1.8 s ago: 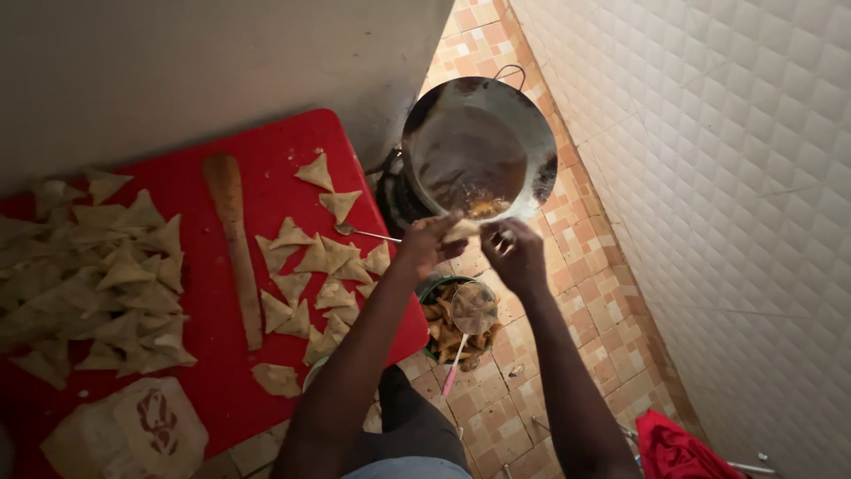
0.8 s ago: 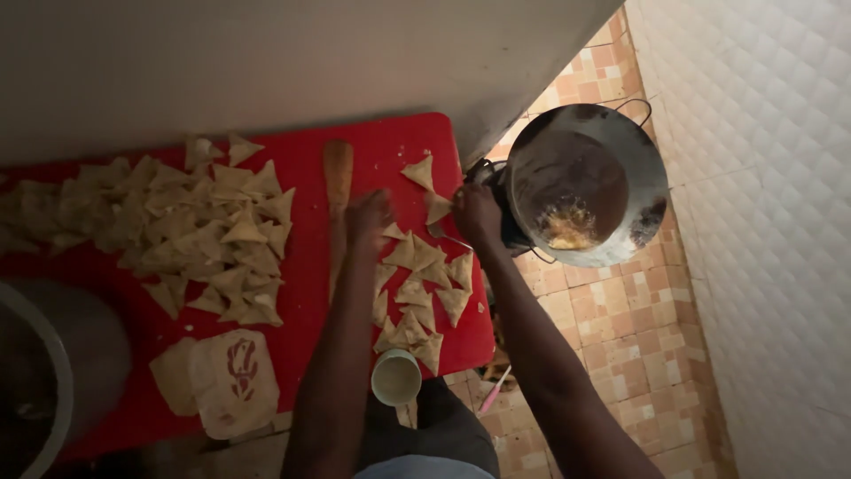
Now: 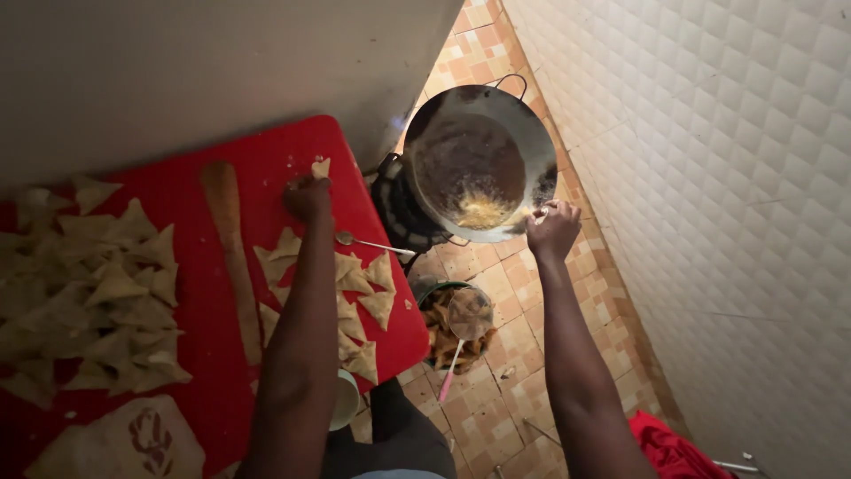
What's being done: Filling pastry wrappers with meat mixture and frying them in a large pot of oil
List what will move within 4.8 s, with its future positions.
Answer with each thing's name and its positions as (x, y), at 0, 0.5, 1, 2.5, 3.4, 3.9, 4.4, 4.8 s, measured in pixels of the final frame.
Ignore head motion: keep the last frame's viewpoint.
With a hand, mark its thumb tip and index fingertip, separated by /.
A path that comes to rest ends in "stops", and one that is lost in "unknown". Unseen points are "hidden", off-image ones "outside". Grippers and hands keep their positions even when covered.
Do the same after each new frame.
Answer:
triangular samosa: (320, 169) (416, 239) (477, 221) hidden hidden hidden hidden hidden
triangular samosa: (344, 265) (344, 265) hidden (501, 228) (494, 224) hidden hidden hidden
triangular samosa: (287, 245) (287, 245) (287, 245) (305, 240) (424, 267) (501, 222) hidden hidden
triangular samosa: (271, 265) (271, 265) (271, 265) (271, 265) (271, 265) (271, 265) (278, 258) (286, 254)
triangular samosa: (321, 265) (321, 265) (321, 265) (321, 265) (321, 265) (321, 265) (321, 265) (334, 250)
left hand: (329, 180)/(316, 179) (410, 234)/(402, 225) (337, 235)/(373, 239) (301, 251)/(291, 248) (421, 266)/(408, 263) (320, 275)/(313, 270) (285, 259)/(264, 249) (292, 255)/(279, 257)
right hand: (530, 218)/(536, 219) (445, 256)/(456, 227) (501, 228)/(502, 233) (513, 234)/(518, 232) (440, 273)/(446, 265) (506, 222)/(509, 221) (340, 256)/(323, 248) (348, 245)/(348, 242)

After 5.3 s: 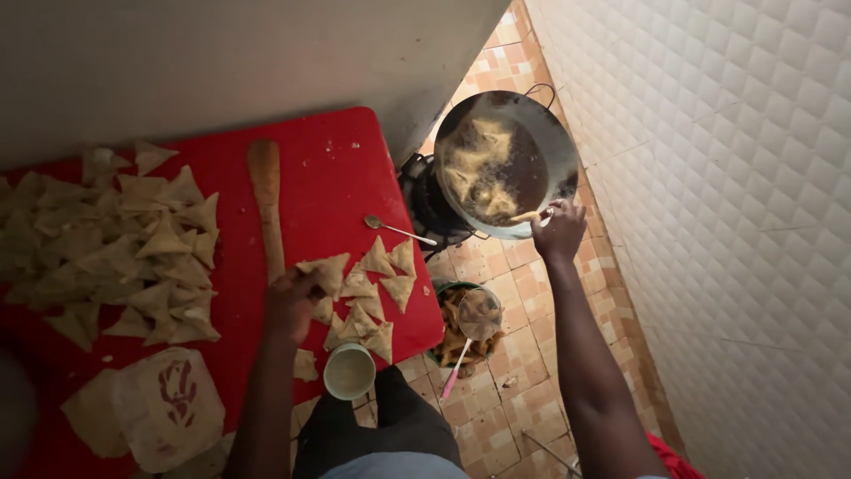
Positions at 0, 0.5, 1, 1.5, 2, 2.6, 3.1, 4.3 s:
triangular samosa: (326, 270) (435, 270) (522, 230) hidden hidden hidden hidden hidden
triangular samosa: (398, 290) (398, 290) (398, 290) (398, 290) (401, 291) (526, 218) hidden hidden
triangular samosa: (322, 310) (322, 310) (322, 310) (322, 310) (289, 299) (304, 303) (409, 280) hidden
left hand: (317, 269)/(313, 274) (415, 259)/(409, 255) (388, 255)/(386, 254) (237, 319)/(232, 318) (303, 311)/(305, 298) (306, 301)/(305, 296) (406, 267)/(403, 259) (307, 279)/(300, 278)
right hand: (537, 219)/(543, 220) (450, 286)/(456, 259) (514, 223)/(518, 229) (444, 285)/(446, 279) (396, 306)/(414, 311) (533, 228)/(538, 231) (460, 285)/(463, 256) (404, 276)/(418, 266)

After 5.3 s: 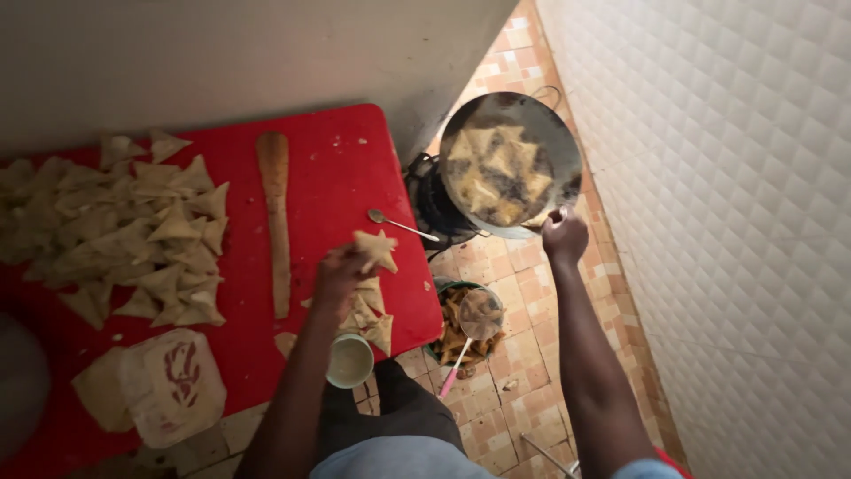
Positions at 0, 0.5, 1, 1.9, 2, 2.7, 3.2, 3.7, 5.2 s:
triangular samosa: (375, 249) (466, 253) (527, 220) hidden hidden hidden hidden hidden hidden
triangular samosa: (381, 250) (381, 250) (395, 249) (422, 247) (456, 233) hidden hidden hidden hidden
triangular samosa: (323, 297) (323, 297) (323, 297) (326, 297) (320, 291) (402, 265) (440, 245) hidden hidden
triangular samosa: (362, 275) (362, 275) (362, 275) (362, 275) (362, 275) (362, 275) (362, 275) (362, 275) (496, 228)
triangular samosa: (370, 293) (370, 293) (370, 293) (370, 293) (370, 293) (370, 293) (370, 293) (370, 293) (371, 262)
left hand: (373, 253)/(368, 248) (461, 249)/(462, 250) (399, 241)/(399, 238) (320, 309)/(319, 300) (317, 307)/(314, 294) (395, 258)/(396, 259) (382, 249)/(381, 243) (308, 263)/(305, 261) (357, 263)/(350, 263)
right hand: (549, 220)/(551, 217) (473, 264)/(479, 248) (520, 226)/(528, 225) (432, 250)/(441, 245) (474, 241)/(475, 240) (444, 295)/(456, 302) (454, 249)/(462, 246) (468, 245)/(465, 244) (481, 237)/(484, 243)

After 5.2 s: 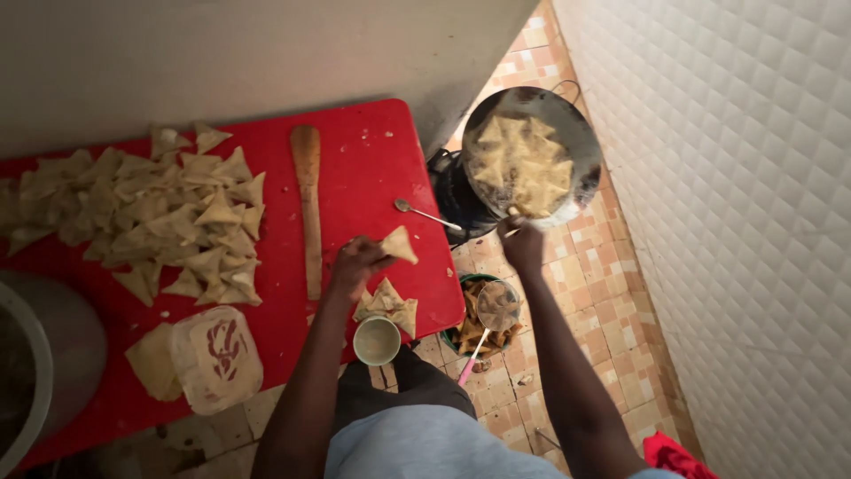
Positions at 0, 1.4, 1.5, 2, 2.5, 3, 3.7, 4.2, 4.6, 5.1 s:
triangular samosa: (404, 317) (404, 317) (404, 317) (419, 308) (425, 305) (528, 223) hidden hidden hidden hidden
triangular samosa: (366, 306) (366, 306) (366, 306) (368, 302) (349, 282) (371, 260) (439, 255) (539, 212) hidden hidden
triangular samosa: (386, 298) (386, 298) (386, 298) (386, 298) (386, 298) (386, 298) (386, 298) (386, 298) (381, 294) (392, 271)
left hand: (384, 246)/(378, 246) (351, 305)/(347, 294) (360, 310)/(354, 296) (371, 312)/(368, 300) (350, 284)/(345, 273) (366, 262)/(366, 253) (432, 246)/(432, 245) (392, 246)/(384, 236) (363, 293)/(359, 282) (383, 269)/(377, 272)
right hand: (502, 223)/(505, 229) (405, 343)/(422, 322) (398, 341)/(414, 321) (436, 311)/(441, 304) (439, 309)/(440, 304) (541, 222)/(543, 226) (452, 270)/(456, 253) (538, 206)/(540, 206) (465, 283)/(468, 285) (409, 305)/(422, 281)

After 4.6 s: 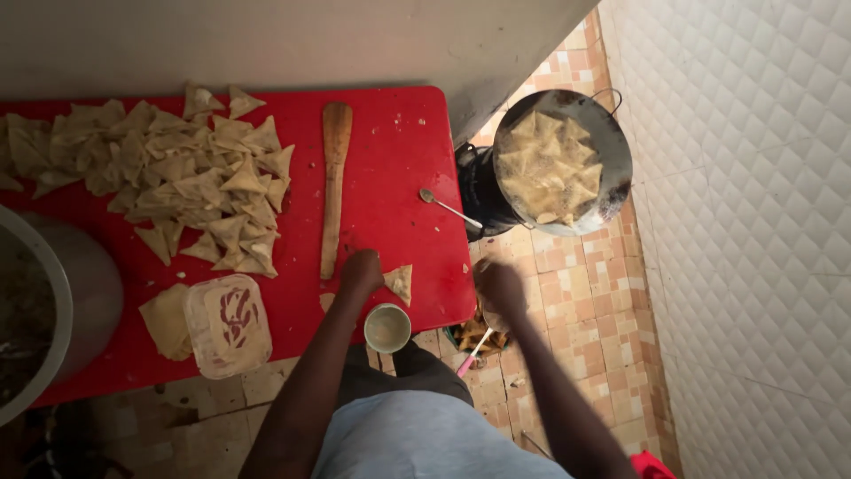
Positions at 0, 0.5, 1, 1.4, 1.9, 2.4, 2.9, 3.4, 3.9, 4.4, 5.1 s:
pale green cup: (387, 327) (387, 327) (387, 327) (387, 327) (387, 327) (377, 328) (392, 193) (380, 187) (380, 187) (386, 169) (403, 105)
wooden spatula: (332, 188) (332, 188) (332, 188) (332, 188) (332, 188) (332, 188) (332, 188) (332, 188) (332, 188) (331, 176) (361, 200)
scrap of pastry wrapper: (327, 302) (327, 302) (327, 302) (327, 302) (327, 302) (327, 302) (328, 319) (369, 300) (400, 196) (399, 149) (399, 107)
triangular samosa: (399, 281) (419, 261) (527, 233) (594, 225) hidden hidden hidden hidden hidden hidden hidden
left hand: (379, 277)/(375, 266) (405, 256)/(398, 259) (503, 219)/(497, 222) (404, 219)/(399, 219) (309, 303)/(293, 289) (327, 274)/(296, 243) (343, 336)/(336, 308) (366, 307)/(367, 298) (352, 277)/(348, 260) (329, 252)/(312, 227) (383, 299)/(372, 278)
right hand: (484, 281)/(486, 283) (427, 296)/(442, 273) (532, 236)/(541, 245) (585, 217)/(585, 218) (458, 300)/(453, 293) (367, 358)/(384, 293) (384, 217)/(414, 157) (374, 271)/(376, 267) (410, 177)/(412, 178) (367, 185)/(394, 140) (360, 254)/(371, 233)

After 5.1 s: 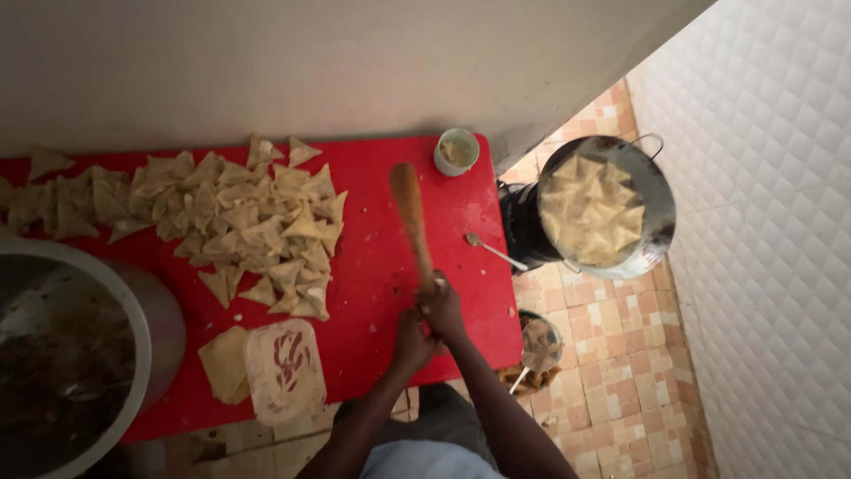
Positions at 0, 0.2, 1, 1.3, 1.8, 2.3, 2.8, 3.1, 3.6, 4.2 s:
wooden spatula: (418, 239) (453, 273) (476, 281) stops
small metal spoon: (495, 251) (495, 251) (497, 248) (498, 253) (509, 256) (622, 256) (636, 250) (503, 244) (495, 249) (495, 249)
plastic container with red print: (285, 370) (285, 370) (285, 370) (285, 370) (285, 370) (285, 370) (285, 370) (285, 370) (285, 370) (358, 355)
left hand: (442, 339)/(430, 317) (425, 352)/(423, 337) (443, 367)/(440, 339) (464, 332)/(471, 319) (464, 333)/(467, 316) (419, 383)/(418, 365) (425, 395)/(422, 381) (424, 418)/(425, 402) (271, 462)/(270, 454) (270, 425)/(267, 403)
right hand: (419, 293)/(429, 273) (473, 298)/(476, 286) (522, 257)/(521, 251) (519, 279)/(518, 281) (523, 270)/(523, 278) (626, 271)/(620, 284) (637, 270)/(626, 273) (517, 270)/(505, 264) (465, 325)/(457, 312) (401, 379)/(400, 364)

